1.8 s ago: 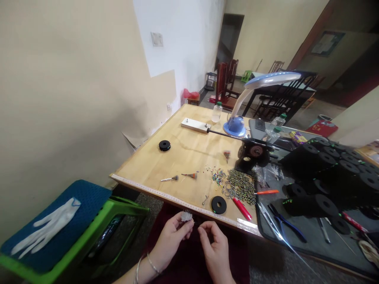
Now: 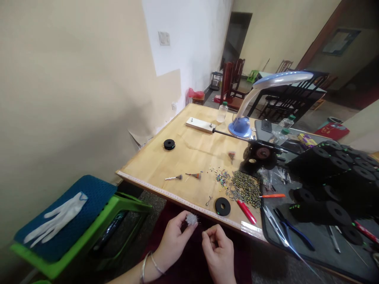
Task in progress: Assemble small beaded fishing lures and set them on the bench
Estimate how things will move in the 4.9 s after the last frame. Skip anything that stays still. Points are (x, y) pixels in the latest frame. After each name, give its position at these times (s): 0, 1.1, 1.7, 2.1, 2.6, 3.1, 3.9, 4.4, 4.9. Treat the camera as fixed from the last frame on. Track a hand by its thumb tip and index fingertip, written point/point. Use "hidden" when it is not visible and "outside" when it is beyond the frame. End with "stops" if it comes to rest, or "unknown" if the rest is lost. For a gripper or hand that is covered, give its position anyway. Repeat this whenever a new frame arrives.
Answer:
grey-white bristly tuft lure: (191, 219) (193, 224) (193, 227) (195, 229) (195, 229) (194, 225) (194, 221) stops
left hand: (197, 222)/(194, 225) (196, 225)/(196, 227) (197, 226)/(196, 231) stops
right hand: (203, 233)/(205, 243) (204, 234)/(207, 245) (205, 233)/(207, 243) (205, 231)/(206, 239) (204, 230)/(202, 230) (206, 232)/(202, 223) (201, 231)/(199, 236) stops

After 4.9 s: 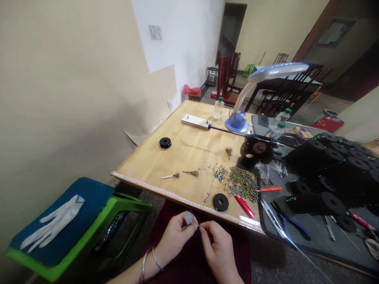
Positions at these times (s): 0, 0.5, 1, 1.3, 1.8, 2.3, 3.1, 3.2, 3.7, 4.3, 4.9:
grey-white bristly tuft lure: (189, 219) (187, 218) (173, 218) (163, 215) (154, 208) (157, 188) (182, 166) (182, 161) (186, 163) stops
thin wire with small brown tuft: hidden hidden hidden hidden hidden hidden (201, 203) (202, 202) (204, 201) (206, 217) (205, 218)
left hand: (198, 225)/(196, 228) (198, 225)/(194, 228) (179, 228)/(179, 229) (165, 226)/(166, 229) (152, 218)/(157, 220) (166, 190)/(167, 193) (185, 172)/(186, 173) (184, 165)/(185, 166) (204, 185)/(205, 183) (209, 223)/(207, 232) (195, 218)/(199, 221)
right hand: (202, 229)/(198, 232) (202, 228)/(199, 232) (200, 219)/(198, 226) (201, 211)/(199, 217) (203, 202)/(200, 206) (202, 198)/(200, 195) (202, 197)/(203, 203) (207, 197)/(207, 202) (216, 199)/(215, 201) (217, 209)/(216, 212) (216, 214)/(215, 219)

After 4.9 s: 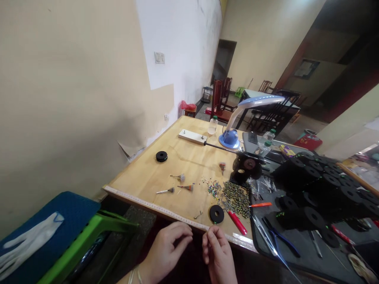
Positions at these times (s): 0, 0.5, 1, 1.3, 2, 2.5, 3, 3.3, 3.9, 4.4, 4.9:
thin wire with small brown tuft: (199, 235) (188, 226) (201, 230) (209, 235) (216, 240) (216, 249) (214, 248) (211, 246) (213, 252) (215, 255) (206, 227)
slim metal snips: (265, 235) (265, 235) (265, 235) (265, 235) (265, 235) (265, 235) (259, 227) (251, 247) (215, 248) (240, 246) (257, 224)
left hand: (189, 235)/(193, 239) (169, 211)/(170, 212) (195, 231)/(195, 230) (214, 247)/(208, 249) (221, 249)/(212, 254) (217, 245)/(211, 255) (216, 243)/(209, 253) (212, 238)/(208, 247) (215, 245)/(208, 256) (216, 248)/(211, 258) (204, 224)/(203, 230)
right hand: (210, 230)/(209, 236) (213, 230)/(212, 237) (214, 232)/(212, 237) (214, 234)/(211, 240) (219, 237)/(217, 242) (240, 235)/(234, 237) (266, 236)/(261, 239) (252, 244)/(254, 248) (217, 252)/(214, 261) (240, 249)/(237, 248) (259, 224)/(260, 224)

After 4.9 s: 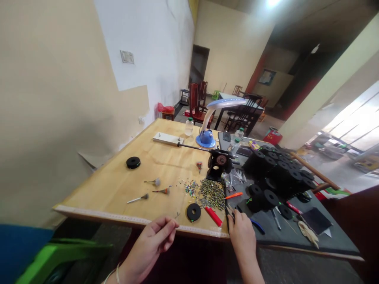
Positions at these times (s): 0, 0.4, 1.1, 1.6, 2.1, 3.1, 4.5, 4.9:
thin wire with small brown tuft: (178, 225) (169, 227) (149, 223) (159, 226) (160, 225) (167, 228) (173, 227) (173, 226)
slim metal snips: (230, 213) (234, 219) stops
left hand: (176, 223)/(177, 229) (166, 216)/(167, 223) (128, 222)/(133, 222) (148, 248)/(157, 234) (149, 248)/(157, 230) (149, 244)/(159, 226) (154, 247)/(160, 225) (152, 249)/(161, 225)
right hand: (232, 213)/(233, 213) (171, 233)/(169, 215) (168, 224)/(168, 231) (169, 223)/(169, 230) (169, 223)/(170, 230) (180, 230)/(177, 236) (190, 225)/(189, 232) (190, 225)/(189, 233)

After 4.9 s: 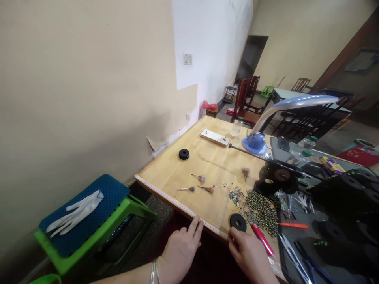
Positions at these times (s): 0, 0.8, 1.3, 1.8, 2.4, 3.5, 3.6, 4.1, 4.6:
thin wire with small brown tuft: (214, 230) (214, 230) (213, 229) (212, 228) (214, 230) (225, 237) (228, 239) stops
left hand: (194, 242)/(203, 222) (189, 245)/(200, 222) (187, 243)/(197, 221) (186, 241)/(197, 220) (187, 240)/(196, 220) (218, 243)/(225, 238) (223, 244)/(230, 244) (223, 242)/(223, 249) (223, 240)/(221, 243)
right hand: (233, 238)/(231, 245) (232, 238)/(230, 246) (230, 237)/(228, 245) (229, 235)/(228, 243) (232, 238)/(230, 243) (232, 242)/(231, 248) (232, 243)/(232, 250) (232, 248)/(229, 248) (233, 247)/(231, 249)

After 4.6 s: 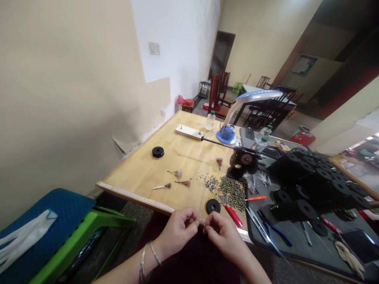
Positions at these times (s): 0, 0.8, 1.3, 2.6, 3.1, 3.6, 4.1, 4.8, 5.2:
thin wire with small brown tuft: (201, 224) (202, 222) (200, 219) (204, 222) (212, 224) (209, 224) (210, 222) stops
left hand: (198, 224)/(196, 228) (199, 224)/(198, 228) (196, 218)/(193, 222) (196, 221)/(194, 228) (214, 229)/(211, 227) (208, 223)/(204, 225) (207, 221)/(207, 229) (213, 221)/(209, 225) (213, 221)/(210, 224)
right hand: (208, 229)/(207, 230) (206, 225)/(205, 227) (205, 224)/(203, 228) (218, 222)/(207, 211) (218, 227)/(206, 205) (215, 222)/(214, 228) (218, 213)/(221, 221) (216, 216)/(218, 224) (216, 217)/(218, 224)

